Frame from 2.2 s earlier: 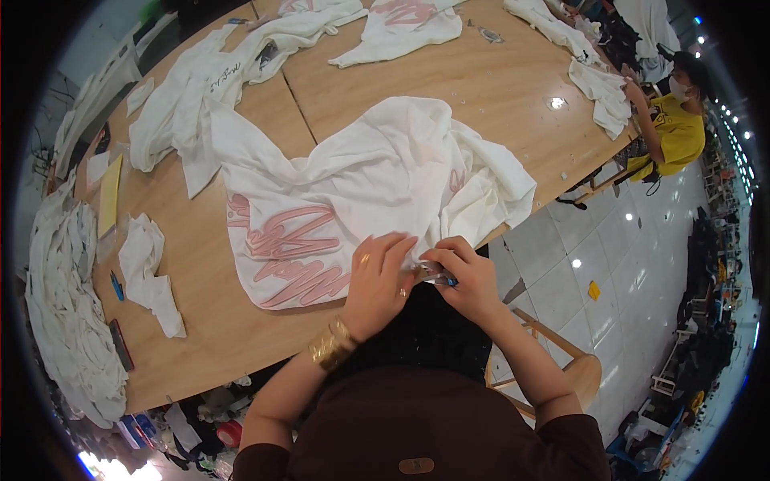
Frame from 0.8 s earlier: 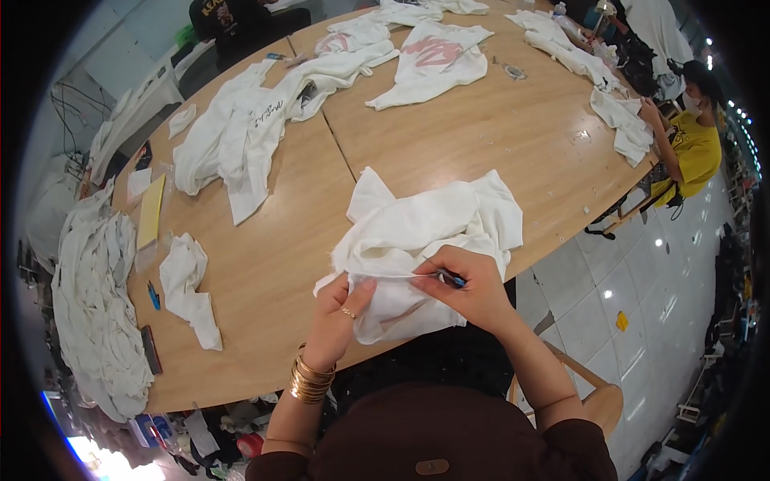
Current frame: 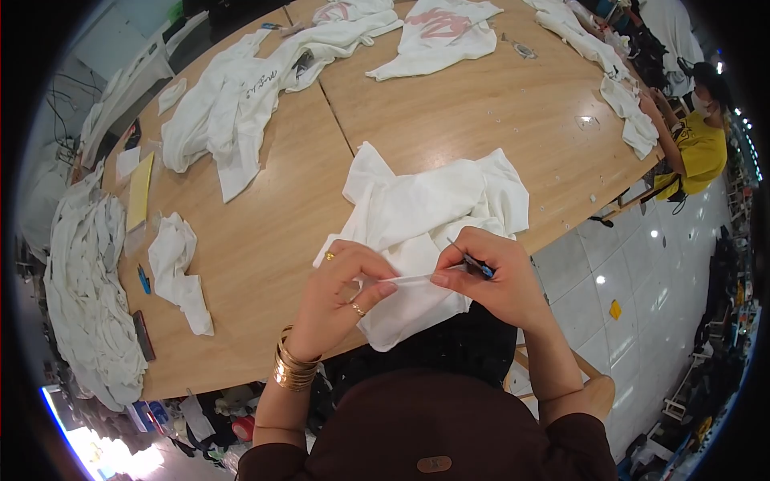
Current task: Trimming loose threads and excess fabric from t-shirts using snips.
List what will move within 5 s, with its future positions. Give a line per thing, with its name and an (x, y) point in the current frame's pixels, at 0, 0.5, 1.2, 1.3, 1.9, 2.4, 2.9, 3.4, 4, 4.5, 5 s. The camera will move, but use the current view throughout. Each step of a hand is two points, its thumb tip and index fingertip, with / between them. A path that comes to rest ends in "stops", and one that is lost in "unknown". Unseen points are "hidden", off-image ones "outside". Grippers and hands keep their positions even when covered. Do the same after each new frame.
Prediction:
white t-shirt with pink print: (423, 228) (428, 234) (438, 231) (438, 231) (437, 229) (437, 229) (438, 228) (439, 227) (434, 228) stops
blue-handled thread snips: (474, 263) (500, 237) (452, 310) (452, 310) (446, 304) (450, 308) (450, 302) (452, 299) (467, 297) (473, 299) (472, 287)
left hand: (394, 291)/(389, 284) (403, 293)/(405, 292) (405, 294)/(412, 291) (406, 294)/(412, 291) (411, 289)/(416, 285) (410, 281)/(411, 285) (414, 285)/(413, 283) (416, 283)/(415, 278) (408, 297)/(404, 288) (398, 286)/(401, 278) (403, 286)/(407, 277)
right hand: (438, 279)/(447, 272) (480, 250)/(474, 231) (447, 324)/(432, 316) (447, 323)/(431, 316) (437, 317)/(434, 297) (438, 320)/(432, 305) (440, 309)/(432, 300) (444, 311)/(436, 303) (461, 287)/(438, 291) (464, 289)/(444, 302) (458, 294)/(458, 290)

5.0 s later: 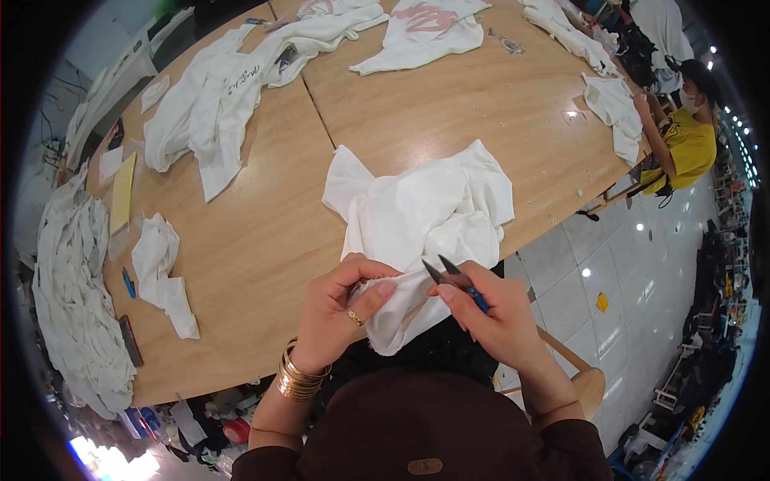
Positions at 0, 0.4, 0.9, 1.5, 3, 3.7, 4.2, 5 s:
blue-handled thread snips: (460, 285) (450, 297) (443, 300) (439, 297) (441, 309) (446, 308) (455, 328) (466, 287)
left hand: (389, 285)/(393, 276) (401, 285)/(398, 278) (396, 275)/(397, 276) (397, 276)/(398, 277) (400, 304)/(403, 293) (401, 293)/(405, 288) stops
right hand: (446, 293)/(445, 288) (440, 306)/(440, 303) (434, 310)/(441, 309) (429, 307)/(437, 305) (426, 301)/(422, 288) (439, 315)/(440, 301) (425, 303)/(426, 289) (431, 301)/(435, 291)

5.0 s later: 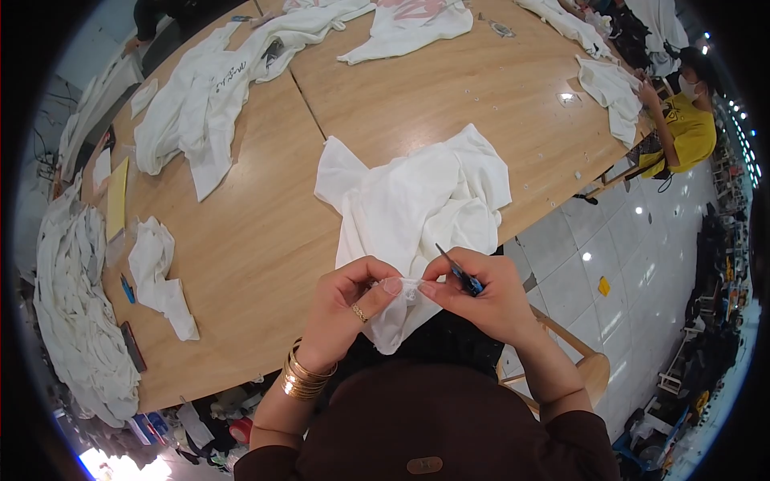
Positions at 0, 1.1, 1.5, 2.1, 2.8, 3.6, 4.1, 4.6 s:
blue-handled thread snips: (463, 275) (445, 302) (447, 299) (443, 292) (444, 285) (452, 293) (455, 296) (459, 299)
left hand: (396, 285)/(399, 282) (407, 294)/(403, 281) (409, 294)/(405, 281) (405, 283)/(404, 275) (402, 274)/(406, 274) (411, 286)/(406, 279) stops
right hand: (427, 291)/(431, 281) (441, 312)/(442, 326) (444, 313)/(441, 328) (436, 305)/(441, 319) (432, 300)/(437, 292) (438, 262)/(434, 296) (453, 255)/(450, 293) (464, 250)/(463, 296)

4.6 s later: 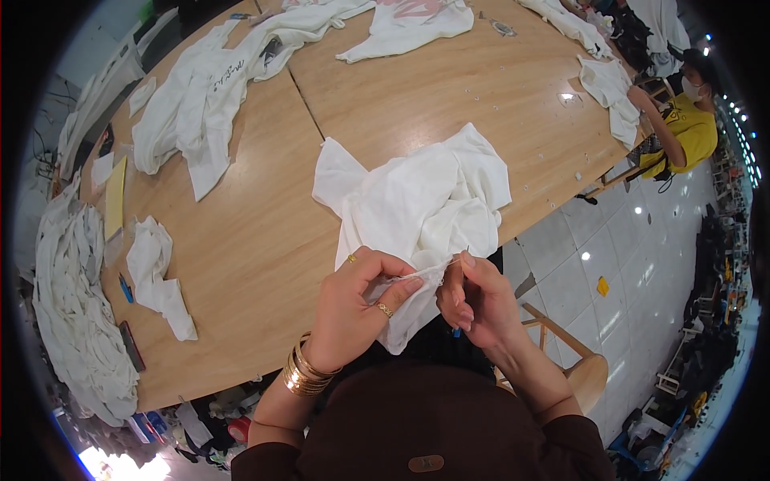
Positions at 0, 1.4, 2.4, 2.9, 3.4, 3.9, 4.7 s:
blue-handled thread snips: (458, 303) (439, 293) (444, 290) (444, 288) (447, 290) (449, 287) (512, 282)
left hand: (415, 287)/(405, 274) (398, 288)/(397, 279) (403, 290)/(400, 281) (404, 291)/(398, 282) (402, 290)/(399, 285) (406, 295)/(402, 287) (398, 293)/(394, 286)
right hand: (464, 254)/(462, 300) (419, 302)/(433, 291) (427, 296)/(442, 291) (428, 291)/(446, 288) (419, 295)/(425, 285) (419, 295)/(435, 302) (468, 268)/(477, 254)

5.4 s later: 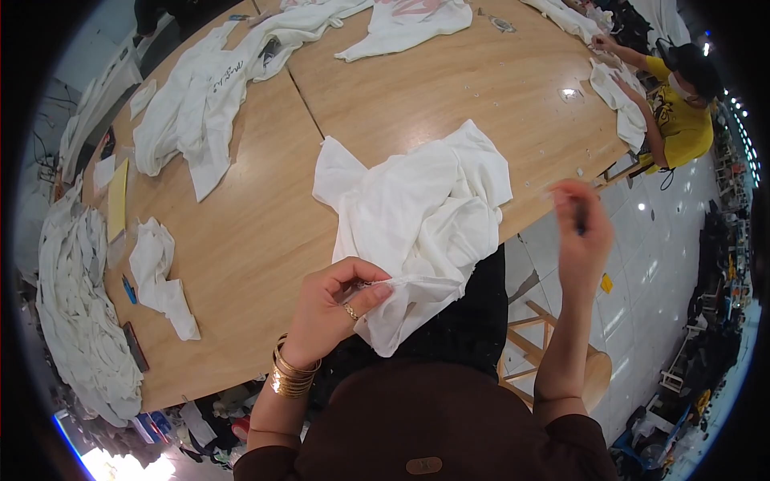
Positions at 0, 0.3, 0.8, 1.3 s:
blue-handled thread snips: (580, 215) (452, 279) (455, 287) (439, 268)
left hand: (387, 289)/(386, 282) (395, 288)/(391, 270) (390, 305)/(376, 291) (387, 298)/(377, 287)
right hand: (551, 201)/(551, 192) (421, 284)/(423, 269) (421, 299)/(424, 281) (400, 265)/(410, 259)

